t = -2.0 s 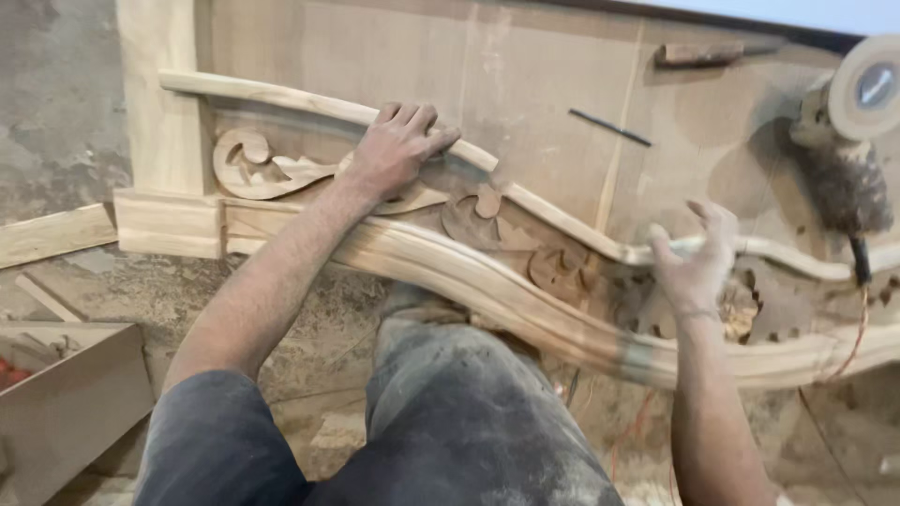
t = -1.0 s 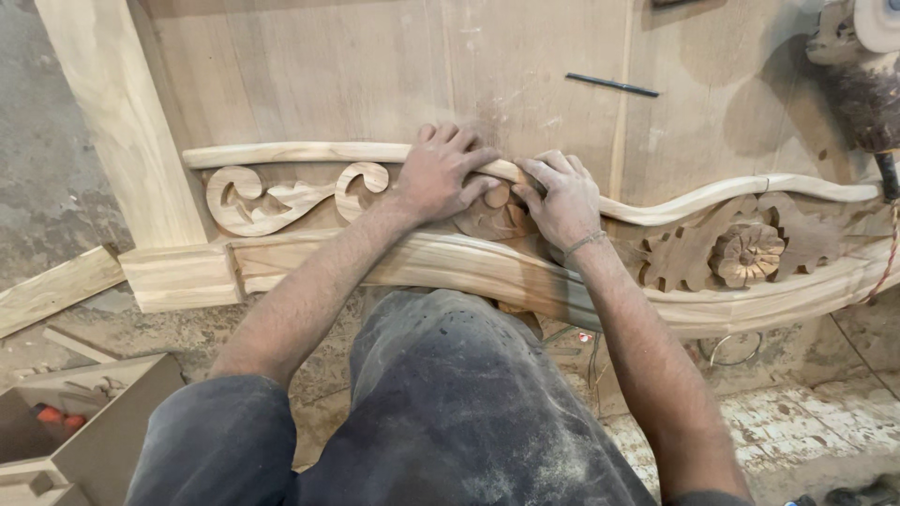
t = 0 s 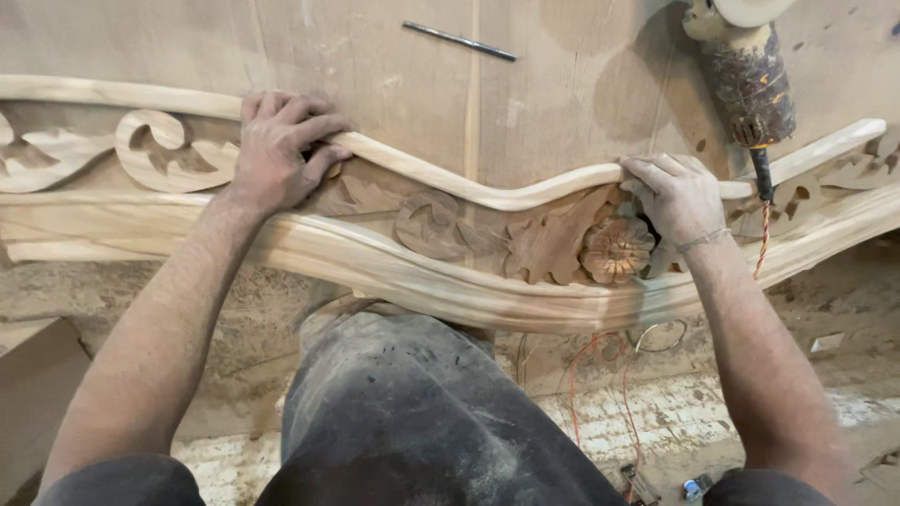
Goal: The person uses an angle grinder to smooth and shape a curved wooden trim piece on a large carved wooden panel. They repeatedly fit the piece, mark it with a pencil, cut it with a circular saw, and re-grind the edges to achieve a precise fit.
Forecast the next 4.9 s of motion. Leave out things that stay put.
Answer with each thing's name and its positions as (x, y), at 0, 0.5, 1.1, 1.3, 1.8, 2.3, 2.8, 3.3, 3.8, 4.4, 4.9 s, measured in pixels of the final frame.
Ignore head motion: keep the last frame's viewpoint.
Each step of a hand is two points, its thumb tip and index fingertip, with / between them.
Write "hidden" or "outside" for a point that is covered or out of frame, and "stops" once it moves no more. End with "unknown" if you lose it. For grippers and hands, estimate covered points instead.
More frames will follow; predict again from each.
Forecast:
gently curved wooden trim strip: (127, 94) (128, 88) (134, 84) (129, 83) (110, 76) (111, 78) (114, 81) (84, 73) (110, 74) (150, 92) (164, 90)
left hand: (348, 155)/(346, 129) (350, 149)/(346, 124) (357, 142)/(341, 127) (357, 139)/(342, 126) (357, 146)/(331, 118) (351, 151)/(329, 131) (352, 148)/(327, 119) (339, 136)/(289, 84) (328, 141)/(284, 92) (376, 170)/(356, 130) (354, 157)/(343, 120)
right hand: (629, 186)/(626, 166) (637, 183)/(626, 159) (631, 185)/(622, 160) (639, 184)/(624, 159) (640, 185)/(622, 161) (643, 197)/(625, 168) (640, 187)/(623, 160) (642, 177)/(629, 146) (640, 183)/(624, 157) (625, 192)/(627, 173) (623, 196)/(635, 157)

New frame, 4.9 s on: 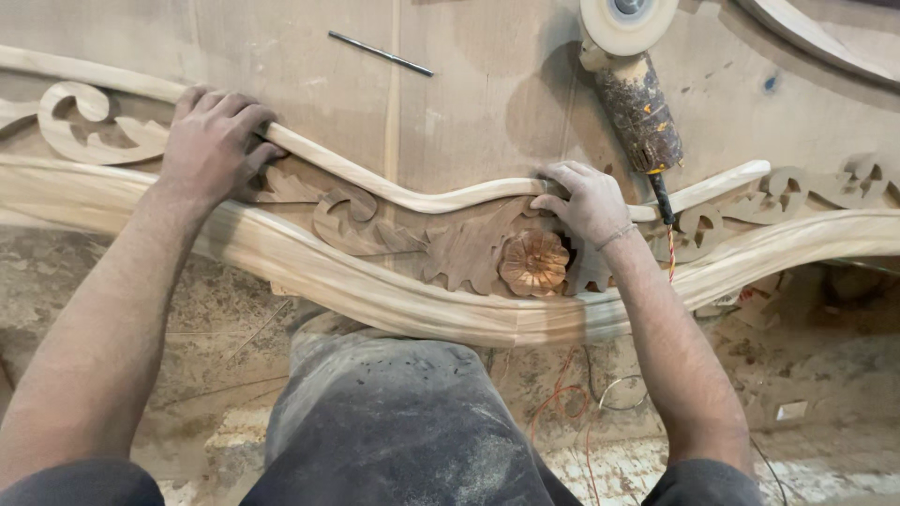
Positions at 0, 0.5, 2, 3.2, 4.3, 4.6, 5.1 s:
gently curved wooden trim strip: (91, 72) (77, 54) (77, 54) (77, 54) hidden hidden hidden
angle grinder with sanding disc: (633, 96) (633, 96) (625, 71) (522, 62) (568, 129) stops
long arched wooden trim strip: (823, 45) (823, 45) (823, 45) (823, 45) (849, 109) (756, 256) outside
left hand: (278, 152)/(269, 116) (293, 176)/(274, 128) (503, 280)/(487, 265) (497, 298)/(482, 289) (728, 330)/(696, 311) (804, 271)/(801, 265) (854, 310)/(835, 307)
right hand: (533, 205)/(542, 168) (610, 261)/(633, 240) (604, 119)/(638, 76) (475, 62)/(544, 56) (869, 151)/(894, 137) (787, 303)/(799, 272) outside

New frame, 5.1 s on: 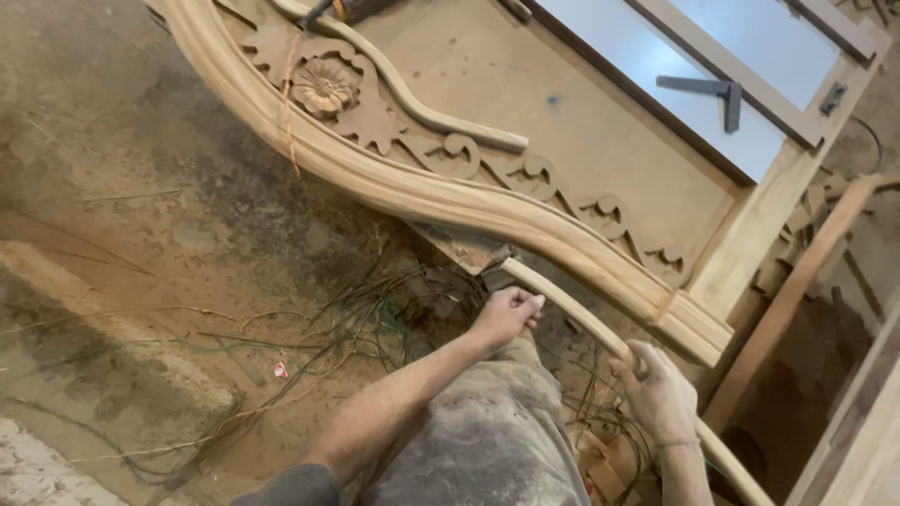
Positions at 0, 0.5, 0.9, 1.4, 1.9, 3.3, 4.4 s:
long arched wooden trim strip: (626, 354) (677, 240) (637, 185) (628, 177) (631, 193) (613, 199) (607, 203)
left hand: (543, 298)/(539, 306) (519, 189)/(511, 179) (524, 170)/(516, 145) (522, 169)/(514, 147) (529, 176)/(533, 152) (509, 164)/(519, 148) (511, 164)/(521, 148)
right hand: (614, 365)/(631, 347) (664, 246)/(675, 230) (634, 195)/(638, 183) (624, 195)/(627, 181) (629, 209)/(634, 193) (711, 267)/(717, 252) (697, 279)/(711, 265)

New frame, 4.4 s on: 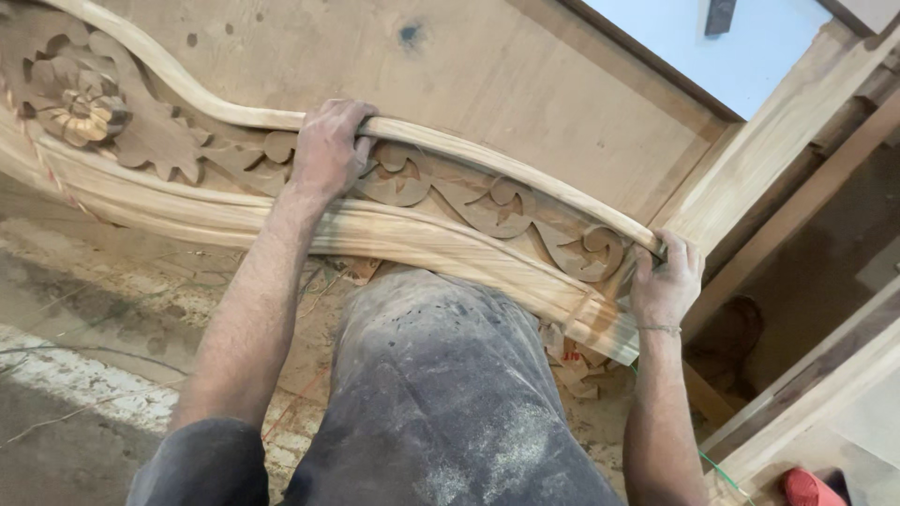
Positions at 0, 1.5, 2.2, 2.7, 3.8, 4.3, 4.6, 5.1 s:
long arched wooden trim strip: (513, 169) (519, 176) (525, 174) (522, 173) (523, 182) (533, 187) (536, 184) (527, 179)
right hand: (640, 250)/(658, 235) (645, 260)/(664, 244) (648, 254)/(665, 243) (649, 255)/(668, 243) (870, 351)/outside unknown

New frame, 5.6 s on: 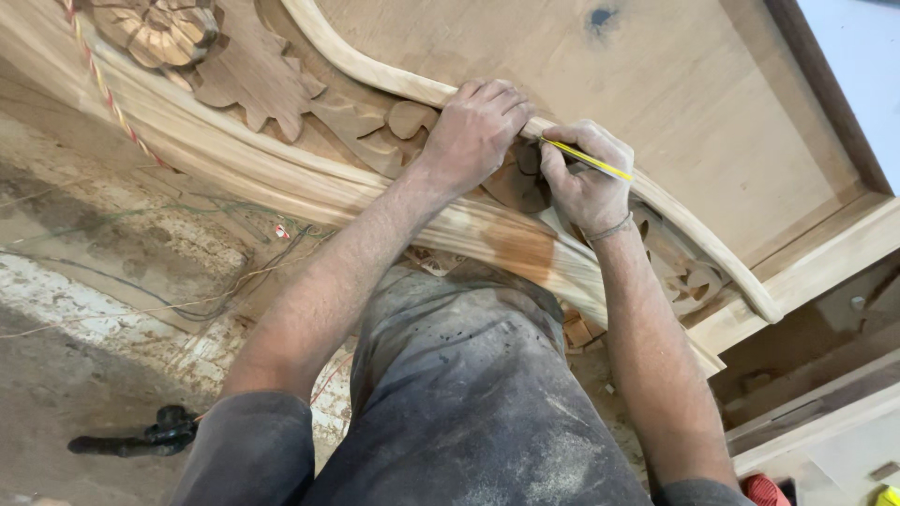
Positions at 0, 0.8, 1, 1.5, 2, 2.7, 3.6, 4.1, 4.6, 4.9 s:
long arched wooden trim strip: (661, 201) (658, 201) (661, 200) (662, 189) (664, 188) (664, 188) (664, 200) (637, 206) (592, 192) (585, 189)
yellow pencil: (586, 159) (584, 165) (592, 155) (595, 145) (592, 162) (590, 157) (589, 194) (794, 350) (785, 337) (781, 334)
left hand: (514, 130)/(528, 108) (518, 126)/(529, 112) (517, 127)/(529, 112) (517, 130)/(528, 112) (510, 130)/(524, 114) (508, 140)/(526, 116) (510, 133)/(521, 115) (502, 133)/(500, 123) (477, 131)/(467, 127) (478, 130)/(472, 122)
right hand: (549, 141)/(551, 134) (548, 145)/(546, 138) (552, 138)/(554, 129) (553, 134)/(554, 124) (552, 137)/(555, 129) (550, 135)/(553, 124) (558, 181)/(560, 169) (766, 315)/(765, 311) (762, 314)/(760, 304) (759, 312)/(757, 303)

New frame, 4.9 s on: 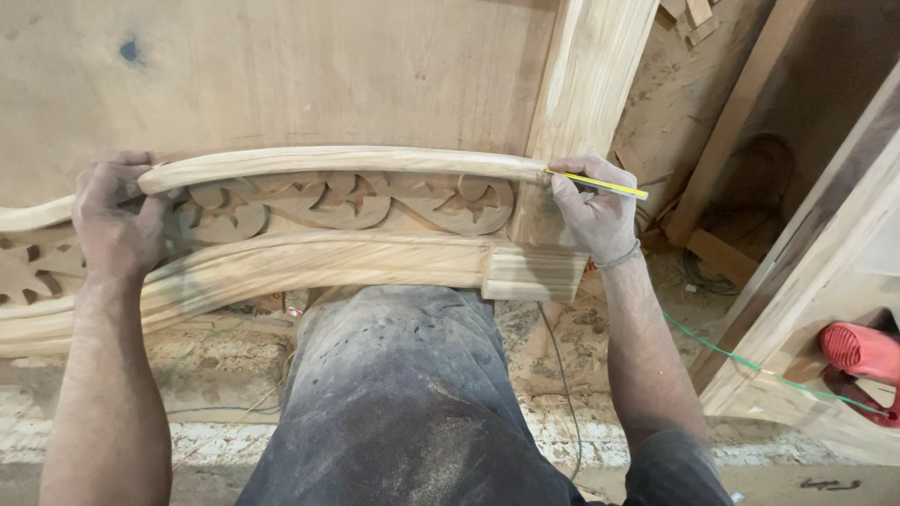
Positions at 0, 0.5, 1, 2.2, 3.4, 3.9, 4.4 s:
long arched wooden trim strip: (354, 157) (349, 156) (347, 156) (357, 157) (396, 291) (568, 249) (423, 169)
yellow pencil: (598, 183) (598, 177) (600, 178) (598, 188) (597, 393) hidden hidden
left hand: (171, 190)/(150, 190) (172, 187)/(150, 181) (173, 186)/(153, 183) (175, 187)/(156, 173) (471, 301)/(482, 273) (613, 262)/(601, 230) (425, 109)/(373, 89)
right hand: (556, 174)/(554, 166) (558, 174)/(555, 165) (558, 175)/(554, 166) (559, 183)/(553, 176) (582, 362)/(598, 356) outside outside

